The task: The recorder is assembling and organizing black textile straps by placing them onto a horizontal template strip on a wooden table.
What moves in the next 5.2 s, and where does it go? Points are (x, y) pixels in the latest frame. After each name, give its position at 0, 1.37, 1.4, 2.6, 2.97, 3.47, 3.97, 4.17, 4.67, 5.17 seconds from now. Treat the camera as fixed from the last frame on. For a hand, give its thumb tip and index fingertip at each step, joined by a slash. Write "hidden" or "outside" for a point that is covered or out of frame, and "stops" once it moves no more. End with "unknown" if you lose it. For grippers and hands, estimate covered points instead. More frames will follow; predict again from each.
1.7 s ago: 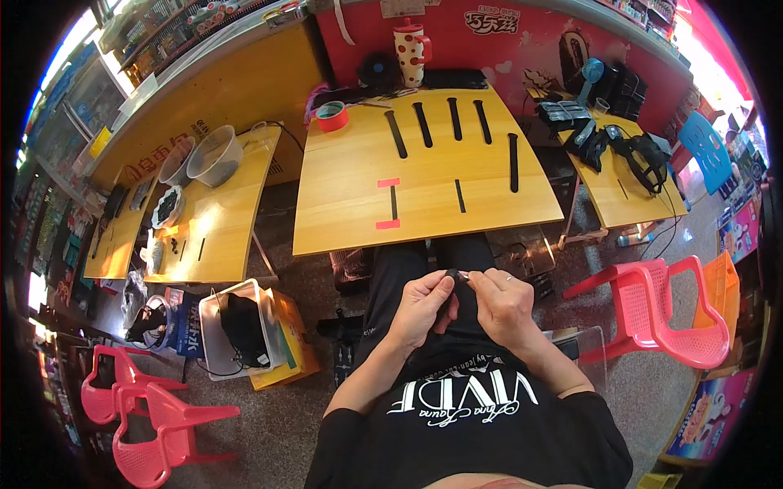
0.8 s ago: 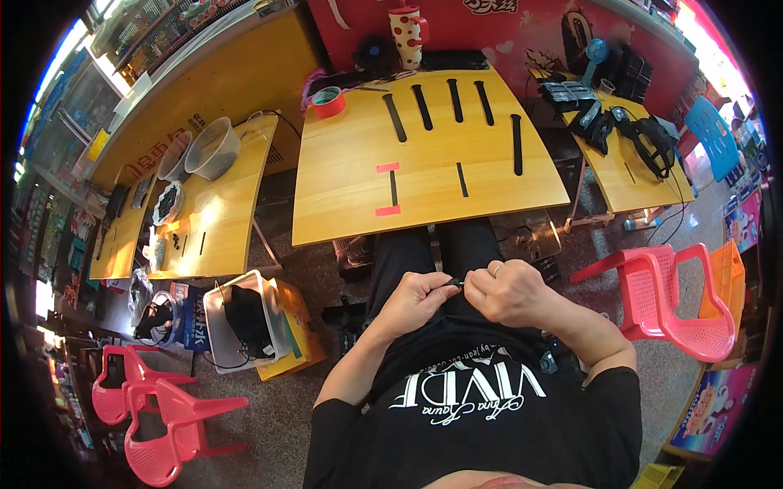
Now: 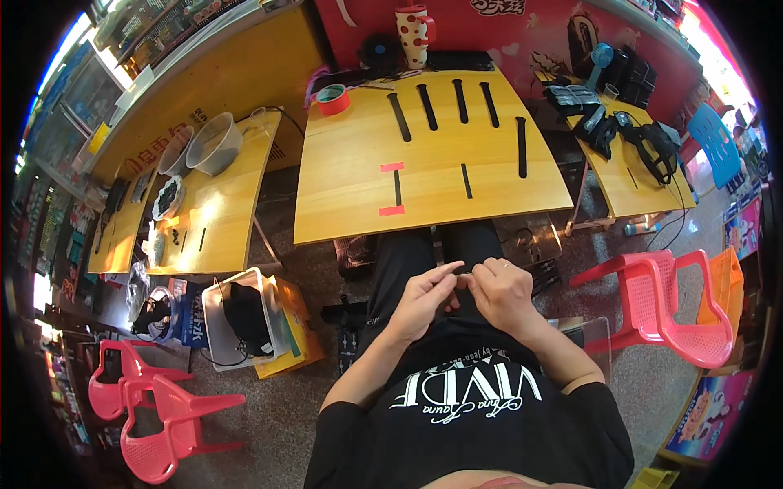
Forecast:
black textile strap: (456, 281) (433, 305) (431, 307) (410, 305) (412, 300) (383, 286) (451, 361) (416, 217) (358, 133) (357, 141)
shiny gray template strip: hidden hidden hidden hidden hidden (371, 269) (326, 277) (309, 280) (352, 288) hidden
thin metal pick tool: (465, 275) hidden hidden hidden hidden hidden hidden hidden (364, 158) (408, 252)
left hand: (453, 278)/(463, 265) (436, 282)/(448, 289) (435, 282)/(447, 290) (408, 279)/(417, 291) (406, 279)/(422, 284) (362, 244)/(374, 253) (272, 272)/(281, 270) (292, 270)/(310, 266) (345, 276)/(359, 275) (388, 257)/(403, 248)
right hand: (471, 280)/(483, 283) (455, 296)/(462, 293) (454, 297)/(461, 294) (426, 298)/(433, 289) (421, 298)/(430, 285) (407, 321)/(417, 309) (478, 305)/(488, 296) (434, 164)/(435, 168) (365, 159)/(375, 155) (417, 250)/(415, 253)

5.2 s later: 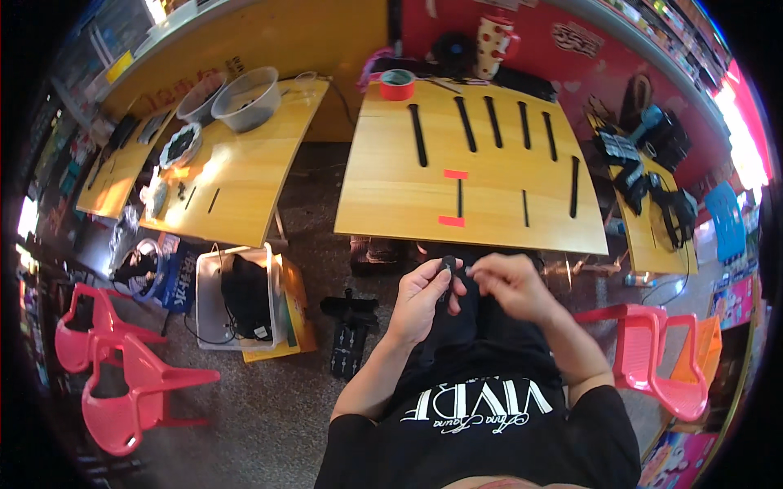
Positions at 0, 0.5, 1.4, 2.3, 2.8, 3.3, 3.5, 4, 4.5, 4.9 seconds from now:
black textile strap: (449, 268) (535, 298) (529, 303) (514, 308) (528, 314) (515, 335) (506, 339) (510, 338) (487, 340) (498, 334)
thin metal pick tool: (469, 270) (523, 294) (513, 304) hidden hidden hidden hidden hidden hidden hidden
left hand: (446, 271)/(460, 263) (508, 291)/(517, 294) (502, 300)/(508, 306) (487, 304)/(487, 307) (495, 309)/(506, 288) (493, 316)/(499, 312) (487, 318)/(489, 314) (492, 321)/(500, 320) (470, 309)/(471, 314) (478, 317)/(482, 317)
right hand: (478, 270)/(475, 272) (529, 301)/(532, 300) (524, 312)/(528, 309) (507, 315)/(514, 308) (509, 311)/(526, 311) (504, 323)/(514, 326) (491, 324)/(503, 331) (505, 329)/(517, 321) (481, 326)/(495, 333) (490, 326)/(500, 322)

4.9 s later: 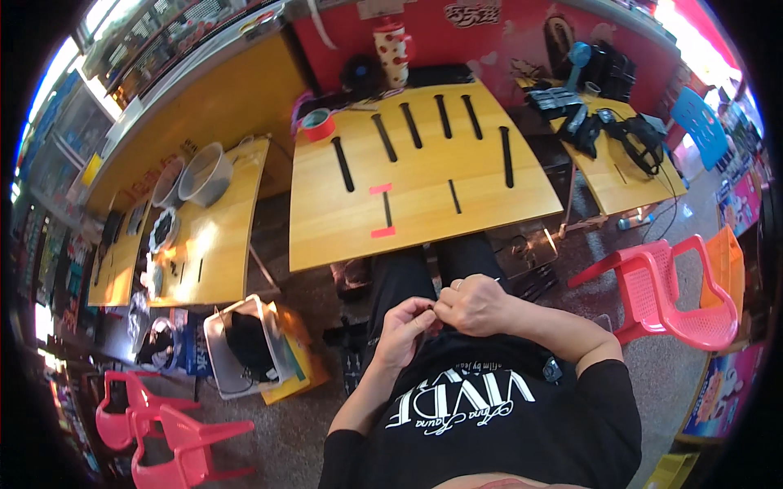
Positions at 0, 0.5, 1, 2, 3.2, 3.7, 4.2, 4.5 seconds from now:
black textile strap: (433, 324) (425, 327) (419, 327) (300, 163) (331, 182) stops
black textile strap: hidden hidden hidden hidden (422, 285) (422, 287) (427, 303) (426, 305)
shiny gray template strip: hidden hidden (415, 303) (335, 330) hidden hidden hidden hidden
thin metal pick tool: hidden hidden hidden hidden (434, 280) (435, 282) (437, 302) (431, 303)
left hand: (431, 312)/(437, 310) (418, 306)/(427, 311) (417, 307)/(427, 307) (333, 319)/(339, 316) (421, 284)/(436, 286) (421, 286)/(436, 288) (426, 303)/(430, 309) (425, 307)/(425, 313)
right hand: (446, 317)/(454, 311) (441, 325)/(448, 318) (429, 340)/(445, 329) (318, 165)/(327, 162) (451, 290)/(446, 280) (453, 293)/(446, 284) (460, 303)/(450, 299) (457, 308)/(453, 298)

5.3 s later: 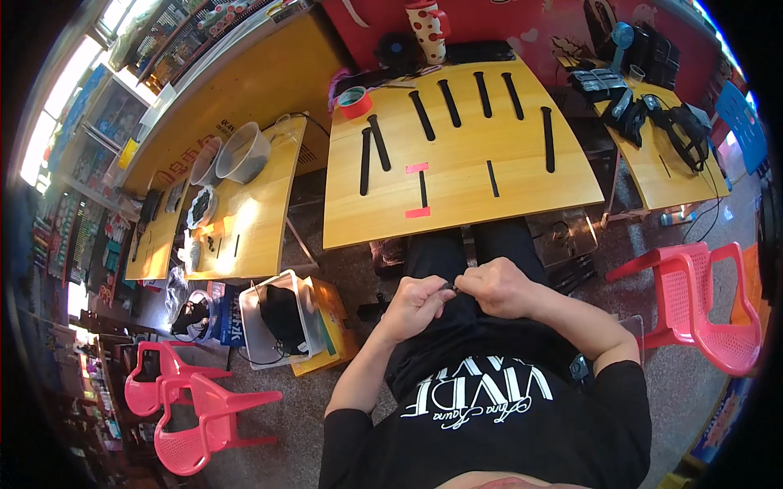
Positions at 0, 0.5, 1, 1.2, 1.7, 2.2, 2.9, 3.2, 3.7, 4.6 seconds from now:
black textile strap: (449, 289) (456, 283) (448, 308) (441, 318) (446, 322) (458, 297) (434, 315) (419, 344) (332, 297) (409, 315)
shiny gray template strip: hidden hidden hidden hidden hidden hidden hidden (401, 283) (325, 293) (433, 277)
left hand: (447, 290)/(442, 299) (455, 289)/(458, 273) (455, 290)/(460, 288) (454, 296)/(453, 300) (455, 300)/(454, 308) (448, 291)/(455, 272) (446, 271)/(456, 280) (384, 254)/(395, 259) (297, 284)/(303, 282) (426, 275)/(437, 281)
right hand: (470, 294)/(469, 285) (472, 288)/(481, 283) (469, 299)/(482, 295) (462, 305)/(478, 304) (474, 309)/(484, 302) (484, 298)/(504, 296) (464, 308)/(470, 304) (444, 344)/(460, 337) (516, 327)/(542, 315) (437, 320)/(452, 301)

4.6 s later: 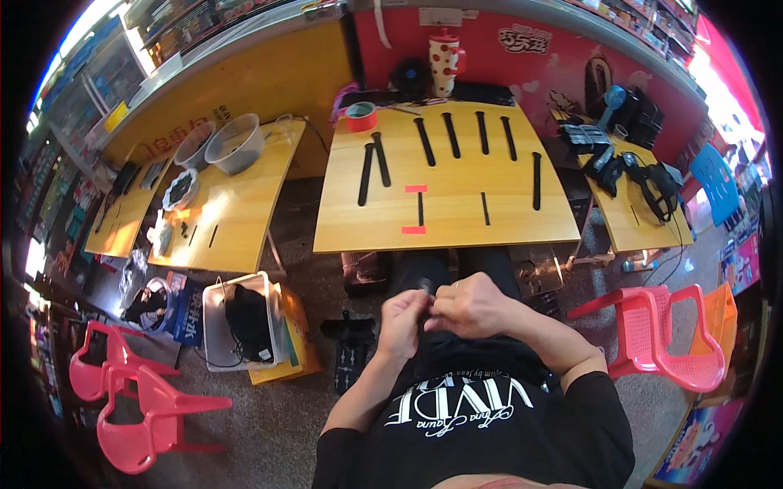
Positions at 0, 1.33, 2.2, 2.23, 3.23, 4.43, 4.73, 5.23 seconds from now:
black textile strap: (423, 317) (395, 140) stops
black textile strap: hidden (363, 320) (440, 325) (442, 324) (436, 336) (429, 325) (426, 323) (437, 316)
shiny gray template strip: (425, 292) (357, 292) hidden hidden hidden hidden hidden hidden
left hand: (417, 289)/(428, 296) (353, 284)/(364, 287) (446, 280)/(459, 281) (448, 280)/(462, 282) (447, 283)/(458, 282) (438, 313)/(440, 319) (438, 306)/(441, 313) (439, 298)/(447, 301)
right hand: (430, 331)/(446, 314) (404, 167)/(420, 161) (472, 293)/(472, 287) (475, 294)/(476, 288) (472, 298)/(475, 296) (465, 312)/(463, 306) (461, 311)/(464, 303) (458, 303)/(463, 297)

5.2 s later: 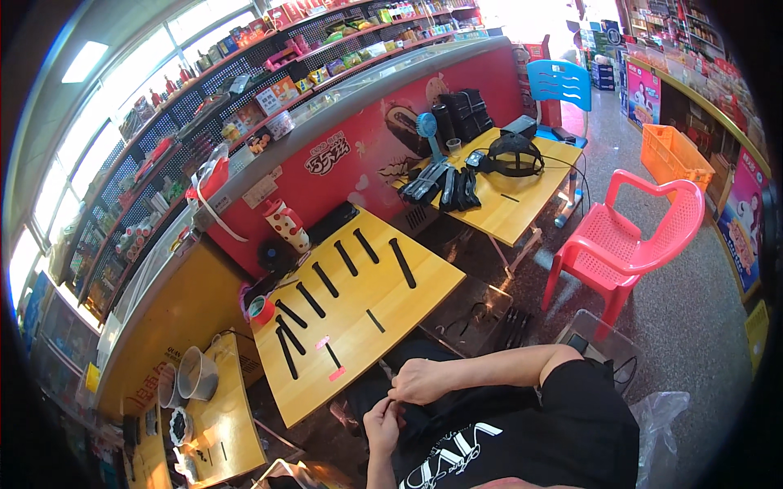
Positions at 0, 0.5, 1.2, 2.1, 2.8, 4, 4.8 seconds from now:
black textile strap: (400, 417) (398, 423) (388, 425) (466, 343) (400, 282) (431, 366) (416, 370)
shiny gray template strip: hidden hidden hidden (205, 454) (282, 385) (293, 385) (293, 385)
left hand: (393, 404)/(401, 401) (391, 410)/(396, 400) (382, 407)/(384, 405) (199, 453)/(199, 453) (306, 406)/(304, 407) (426, 378)/(436, 380) (416, 383)/(421, 381)
right hand: (405, 398)/(407, 392) (404, 410)/(409, 399) (394, 410)/(405, 398) (478, 311)/(488, 306) (418, 257)/(431, 258) (528, 279)/(530, 286) (607, 334)/(607, 333)

